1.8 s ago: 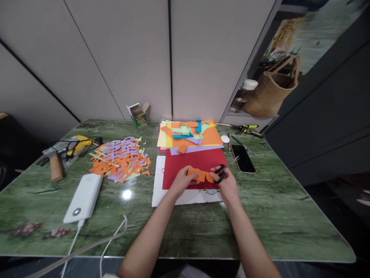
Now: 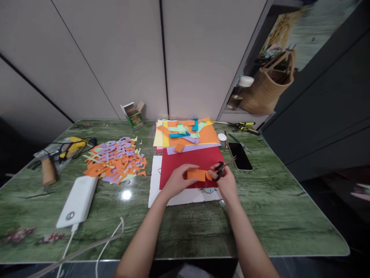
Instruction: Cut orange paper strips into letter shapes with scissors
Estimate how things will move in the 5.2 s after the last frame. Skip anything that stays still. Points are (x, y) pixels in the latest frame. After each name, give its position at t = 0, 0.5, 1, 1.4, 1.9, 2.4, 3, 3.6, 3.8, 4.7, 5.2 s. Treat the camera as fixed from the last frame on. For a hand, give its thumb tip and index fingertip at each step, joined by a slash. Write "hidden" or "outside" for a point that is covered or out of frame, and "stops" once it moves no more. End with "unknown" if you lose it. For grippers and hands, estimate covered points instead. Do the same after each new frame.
black-handled scissors: (220, 171) (225, 167) (201, 183) stops
partly cut orange paper strip: (200, 175) (196, 167) (187, 158) (192, 162) (194, 163) (193, 163) (193, 164) stops
left hand: (198, 178)/(199, 167) (191, 173)/(194, 164) (184, 165)/(183, 155) (188, 168)/(189, 158) stops
right hand: (211, 172)/(216, 167) (213, 169)/(218, 164) (198, 186)/(199, 194) (198, 186)/(198, 194) (198, 185)/(199, 192) (198, 184)/(198, 192) (198, 184)/(198, 192) (197, 184)/(198, 194) stops

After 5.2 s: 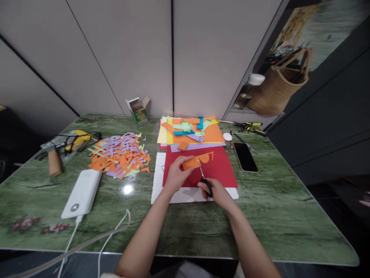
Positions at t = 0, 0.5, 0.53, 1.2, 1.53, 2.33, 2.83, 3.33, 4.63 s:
black-handled scissors: (205, 181) (206, 181) (205, 181) (205, 180) (206, 180) (206, 190) (211, 187) (212, 189) (208, 184)
partly cut orange paper strip: (195, 161) (197, 162) (197, 162) (196, 162) (199, 160) (186, 157) (193, 163) (189, 161) (193, 164)
left hand: (192, 167)/(195, 157) (194, 169)/(196, 158) (194, 169)/(196, 158) (195, 169)/(196, 158) (197, 167)/(192, 157) (186, 162)/(183, 158) (193, 169)/(193, 160) (187, 165)/(190, 158) (192, 168)/(196, 160)
right hand: (198, 183)/(203, 193) (200, 182)/(203, 191) (199, 182)/(203, 191) (199, 183)/(204, 192) (199, 180)/(204, 188) (202, 193)/(207, 201) (211, 188)/(211, 199) (212, 190)/(212, 201) (207, 183)/(205, 194)

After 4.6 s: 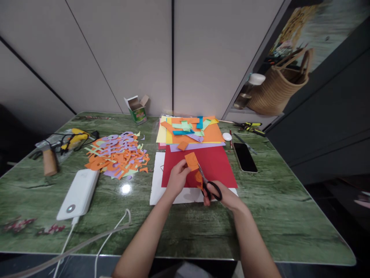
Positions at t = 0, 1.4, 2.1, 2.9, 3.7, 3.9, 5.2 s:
left hand: (192, 168)/(196, 160) (190, 168)/(195, 160) (192, 166)/(194, 162) (191, 165)/(192, 167) (195, 172)/(194, 175) (195, 172)/(194, 175) (198, 169)/(197, 171)
right hand: (207, 184)/(205, 195) (202, 185)/(206, 197) (200, 185)/(204, 194) (201, 189)/(203, 199) (202, 189)/(202, 199) (203, 189)/(203, 199) (200, 184)/(199, 193)

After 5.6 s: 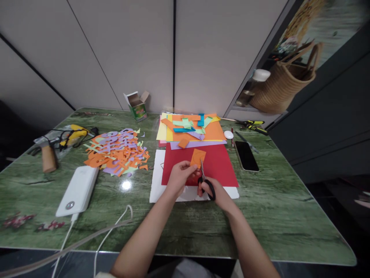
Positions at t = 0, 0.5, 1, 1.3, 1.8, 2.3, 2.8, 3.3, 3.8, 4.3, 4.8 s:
left hand: (198, 165)/(197, 168) (196, 164)/(191, 159) (194, 164)/(193, 158) (193, 163)/(193, 155) (193, 163)/(193, 155) (194, 164)/(194, 156) (193, 163)/(193, 156) (193, 163)/(192, 158) (193, 163)/(192, 159) (190, 160)/(189, 162) (191, 162)/(192, 165)

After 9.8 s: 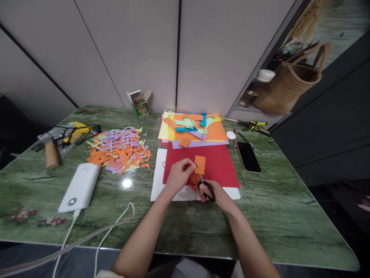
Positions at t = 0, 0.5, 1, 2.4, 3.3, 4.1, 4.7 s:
left hand: (195, 166)/(195, 170) (196, 164)/(196, 168) (189, 161)/(189, 162) (191, 160)/(191, 162) (190, 159)/(190, 161) (190, 159)/(190, 162) (190, 160)/(190, 164)
right hand: (199, 185)/(203, 196) (199, 184)/(202, 194) (196, 192)/(200, 196) (199, 189)/(204, 201) stops

